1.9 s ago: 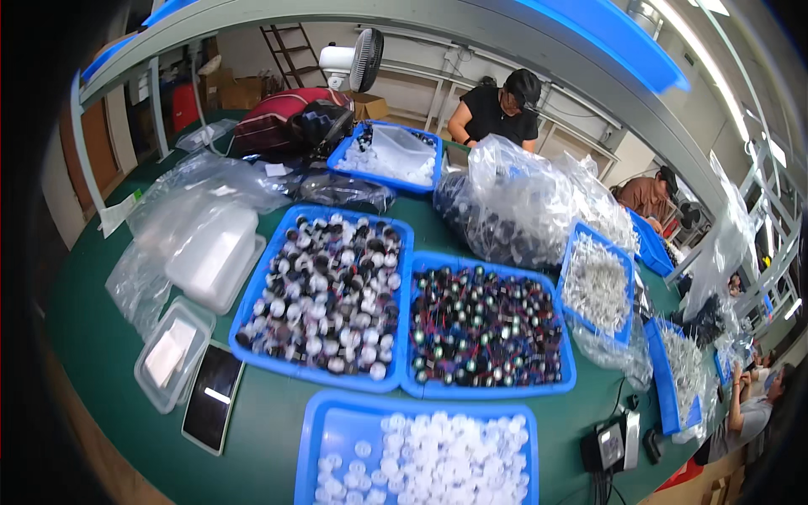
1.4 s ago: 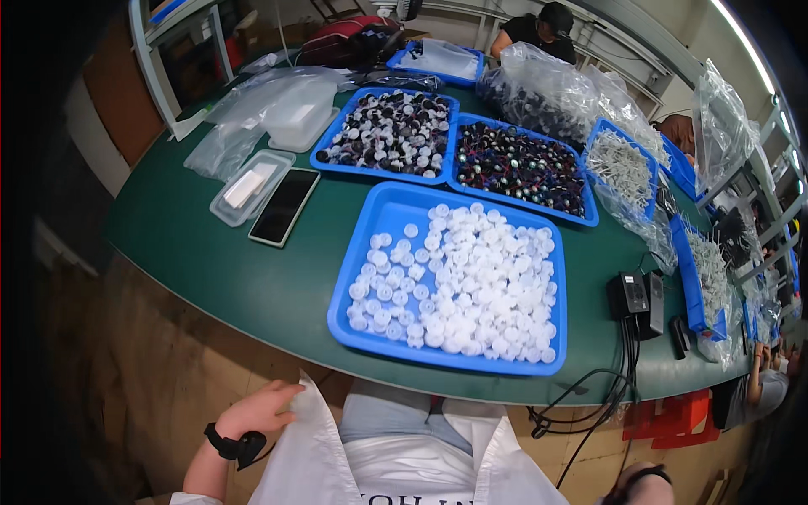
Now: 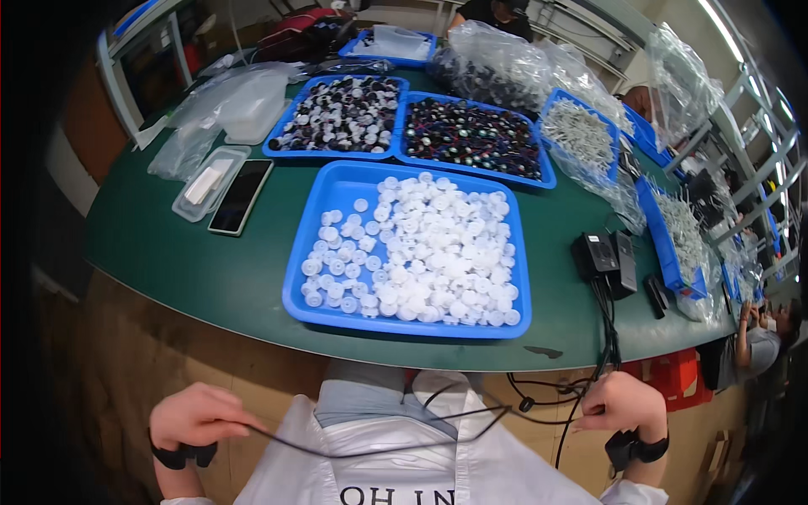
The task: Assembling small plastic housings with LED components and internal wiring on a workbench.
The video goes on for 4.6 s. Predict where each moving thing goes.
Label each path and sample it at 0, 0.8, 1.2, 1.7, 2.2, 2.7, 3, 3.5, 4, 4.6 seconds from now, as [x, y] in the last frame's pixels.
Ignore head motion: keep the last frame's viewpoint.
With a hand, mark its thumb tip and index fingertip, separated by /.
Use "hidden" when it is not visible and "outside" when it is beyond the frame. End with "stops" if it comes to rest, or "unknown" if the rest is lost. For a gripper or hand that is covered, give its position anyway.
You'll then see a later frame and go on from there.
thin black cable: [379, 451] [393, 382] [350, 390] stops
metal tweezers: hidden hidden hidden hidden hidden hidden [647, 290] [662, 212] [630, 292] [619, 323]
left hand: [246, 438]/[259, 427] [298, 215]/[323, 150] [285, 295]/[279, 246] [305, 319]/[290, 247] [291, 305]/[278, 250] [296, 321]/[283, 263] [301, 326]/[289, 270] [320, 298]/[303, 240] [324, 301]/[305, 239] [326, 305]/[305, 242]
right hand: [582, 426]/[599, 417] [548, 441]/[533, 432] [516, 285]/[527, 261] [491, 277]/[520, 254] [592, 267]/[594, 263] [627, 268]/[626, 263] [662, 291]/[663, 294] [672, 213]/[652, 225] [634, 307]/[617, 296] [620, 332]/[608, 321]

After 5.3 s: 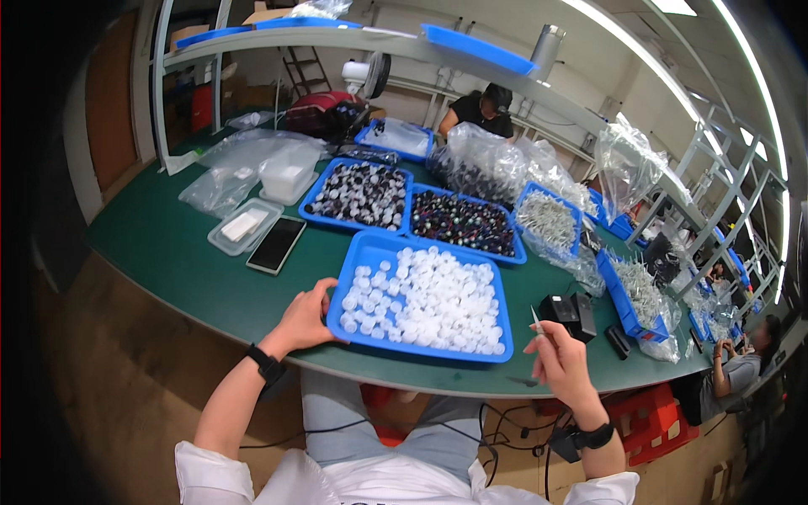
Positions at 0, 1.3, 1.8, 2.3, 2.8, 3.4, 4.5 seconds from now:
metal tweezers: [539, 327] [510, 292] [511, 294] [514, 291] [510, 272] [503, 241] [503, 241]
round white plastic cap: hidden [379, 267] [369, 255] [373, 248] [412, 311] [369, 272] [431, 266]
black LED component with red and blue wires: hidden hidden hidden hidden hidden [454, 224] [461, 269]
left hand: [348, 341]/[336, 287] [380, 271]/[380, 263] [367, 266]/[371, 244] [363, 244]/[381, 248] [413, 303]/[416, 307] [366, 273]/[372, 266] [445, 263]/[440, 283]
right hand: [542, 340]/[535, 330] [507, 310]/[512, 299] [513, 311]/[515, 298] [517, 311]/[519, 296] [507, 284]/[510, 279] [461, 235]/[457, 227] [450, 283]/[456, 265]

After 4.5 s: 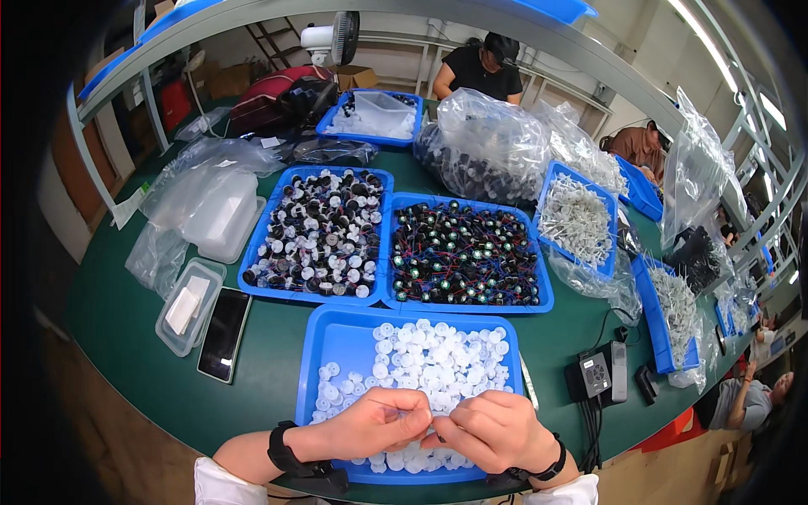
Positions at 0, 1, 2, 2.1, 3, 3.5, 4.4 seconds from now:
round white plastic cap: [407, 415] hidden [401, 379] [404, 380] [421, 409] [425, 415] [431, 422]
black LED component with red and blue wires: [452, 417] [448, 420] [497, 409] [489, 417] [460, 426] stops
left hand: [427, 414]/[421, 437] [420, 429]/[424, 420] [398, 366]/[427, 354] [400, 375]/[429, 362] [411, 410]/[427, 397] [416, 420]/[432, 402] [417, 427]/[437, 410]
right hand: [437, 435]/[444, 418] [449, 426]/[449, 406] [482, 412]/[487, 401] [475, 418]/[478, 407] [468, 432]/[469, 419] stops

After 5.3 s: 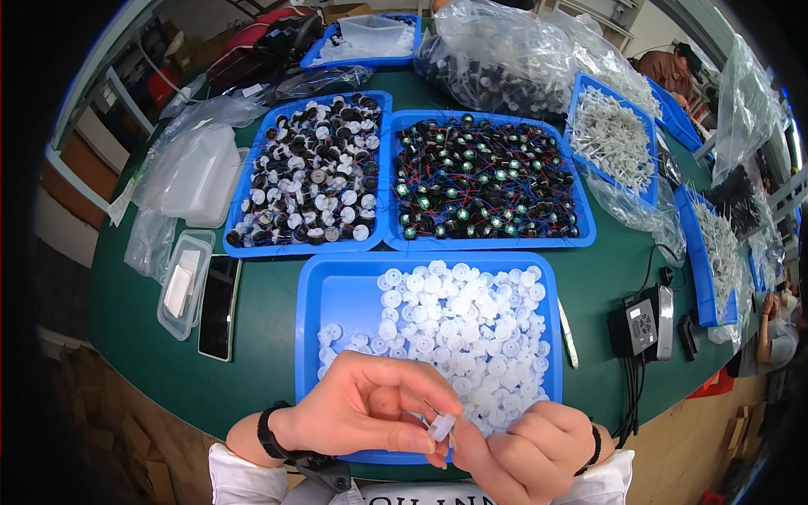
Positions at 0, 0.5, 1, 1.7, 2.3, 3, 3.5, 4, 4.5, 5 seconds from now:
round white plastic cap: [442, 427] [432, 405] [438, 403] [435, 402] [434, 389] [445, 395] [447, 397] [449, 395] [449, 421] [453, 431]
black LED component with red and blue wires: [465, 432] [471, 412] [465, 404] [500, 399] [454, 369] [421, 390] [432, 381] [430, 392] [433, 416] [440, 424]
left hand: [426, 438]/[457, 398] [415, 420]/[444, 379] [422, 418]/[452, 381] [417, 421]/[442, 380] [431, 409]/[439, 370] [430, 392]/[430, 360] [424, 396]/[435, 363] [425, 408]/[435, 377] [427, 427]/[444, 389] [434, 445]/[450, 402]
right hand: [479, 439]/[467, 421] [474, 415]/[475, 403] [473, 410]/[472, 399] [479, 408]/[479, 389] [464, 408]/[476, 369] [458, 387]/[470, 376] [455, 399]/[460, 383] [464, 394]/[464, 380] [456, 423]/[463, 408] [451, 428]/[467, 418]

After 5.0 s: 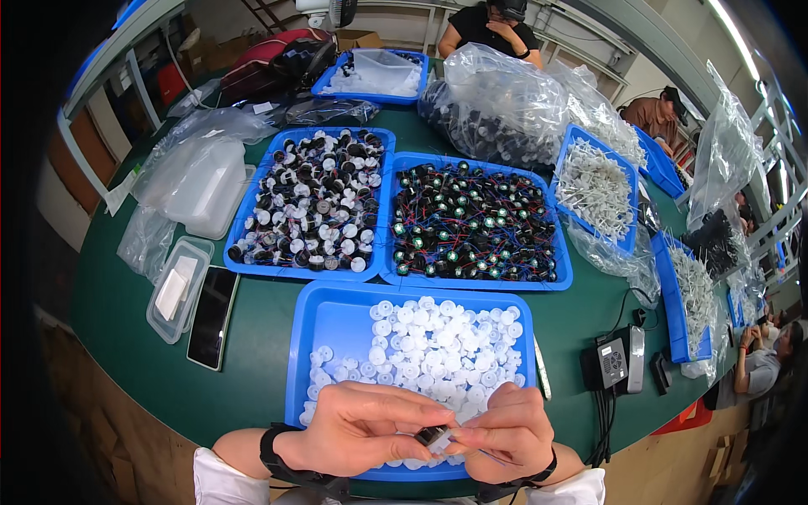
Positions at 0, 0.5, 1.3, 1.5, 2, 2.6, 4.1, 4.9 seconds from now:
round white plastic cap: [441, 442] [435, 463] [443, 460] [449, 462] [447, 471] [468, 443] [436, 468] [448, 472]
black LED component with red and blue wires: [429, 436] [428, 455] [437, 451] [444, 453] [444, 462] [460, 436] [434, 459] [447, 467]
left hand: [423, 455]/[440, 416] [419, 466]/[445, 386] [419, 458]/[431, 406] [422, 463]/[433, 409] [422, 465]/[424, 410] [438, 458]/[443, 406] [420, 471]/[451, 399] [428, 462]/[442, 416]
right hand: [438, 442]/[455, 429] [429, 475]/[412, 437] [419, 470]/[420, 435] [423, 468]/[428, 437] [421, 485]/[429, 447] [451, 451]/[442, 424] [412, 482]/[417, 442] [418, 482]/[427, 450]

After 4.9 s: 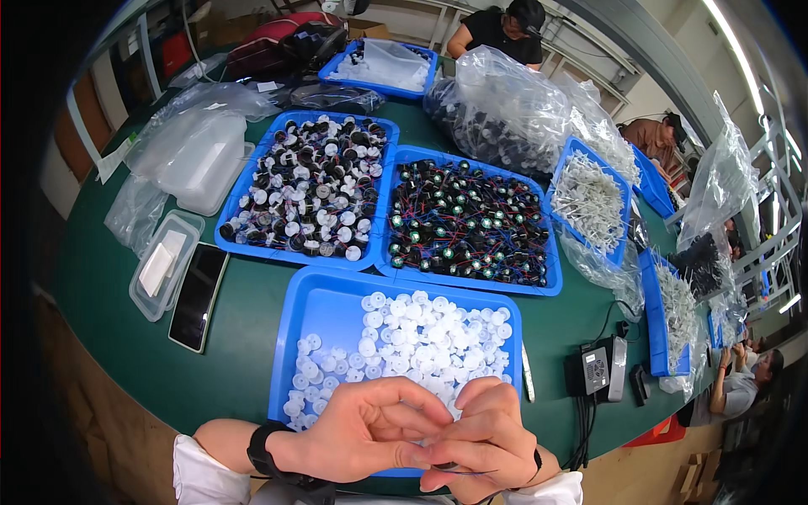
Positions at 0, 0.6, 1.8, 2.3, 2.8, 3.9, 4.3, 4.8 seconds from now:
round white plastic cap: [446, 468] [447, 465] [429, 460] [400, 354] hidden hidden hidden hidden
black LED component with red and blue wires: [444, 463] [446, 458] [427, 452] [397, 362] hidden hidden hidden hidden
round white plastic cap: hidden hidden hidden hidden hidden [347, 388] [380, 418] [371, 404]
black LED component with red and blue wires: hidden hidden hidden hidden hidden [477, 312] [439, 434] [441, 415]
left hand: [426, 457]/[440, 411] [424, 456]/[431, 408] [407, 457]/[436, 398] [387, 358]/[390, 327] [323, 293]/[330, 284] [346, 374]/[360, 372] [417, 442]/[410, 434] [414, 409]/[416, 410]
right hand: [414, 478]/[428, 446] [410, 479]/[421, 442] [417, 464]/[422, 429] [442, 424]/[483, 355] [445, 260]/[438, 252] [457, 317]/[445, 301] [423, 451]/[415, 369] [420, 419]/[434, 396]

